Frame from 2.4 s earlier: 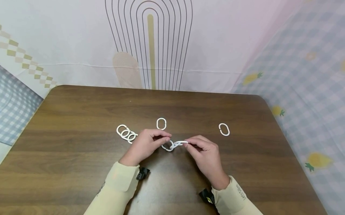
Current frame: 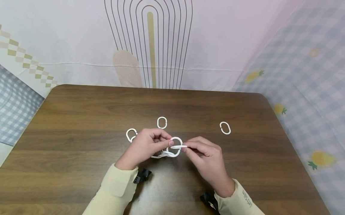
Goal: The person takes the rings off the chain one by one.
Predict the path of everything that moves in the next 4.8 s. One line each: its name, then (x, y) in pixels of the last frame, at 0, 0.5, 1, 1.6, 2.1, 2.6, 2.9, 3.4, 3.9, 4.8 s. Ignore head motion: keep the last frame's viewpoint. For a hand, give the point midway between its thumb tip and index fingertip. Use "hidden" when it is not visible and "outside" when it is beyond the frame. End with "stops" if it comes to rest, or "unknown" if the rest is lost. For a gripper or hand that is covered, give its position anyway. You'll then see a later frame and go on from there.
white plastic C-ring: (174, 147) (172, 144) (172, 144) (171, 144) (170, 143) (168, 142) stops
left hand: (175, 143) (171, 141) (172, 141) (170, 140) stops

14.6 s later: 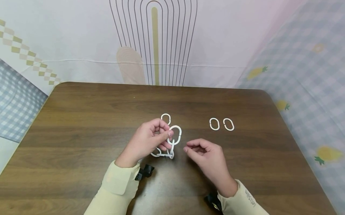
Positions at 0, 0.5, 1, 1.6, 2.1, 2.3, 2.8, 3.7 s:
right hand: (187, 147) (178, 152) (173, 152) (173, 151) (176, 148) (177, 148) (179, 146) (183, 143)

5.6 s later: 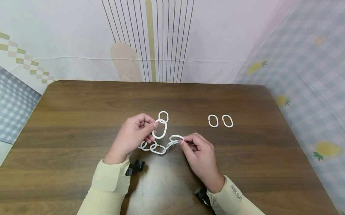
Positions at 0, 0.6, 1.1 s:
white plastic C-ring: (160, 128) (154, 125) (150, 118)
left hand: (159, 126) (152, 123) (149, 117)

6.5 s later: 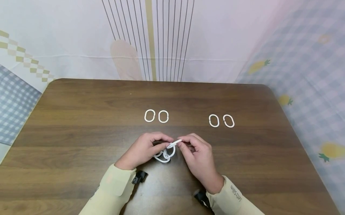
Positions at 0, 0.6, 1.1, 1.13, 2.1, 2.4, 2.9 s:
white plastic ring chain: (167, 152) (165, 151) (162, 150) (162, 150) (159, 148) stops
left hand: (174, 143) (172, 141) (169, 139) (169, 139) (165, 135) stops

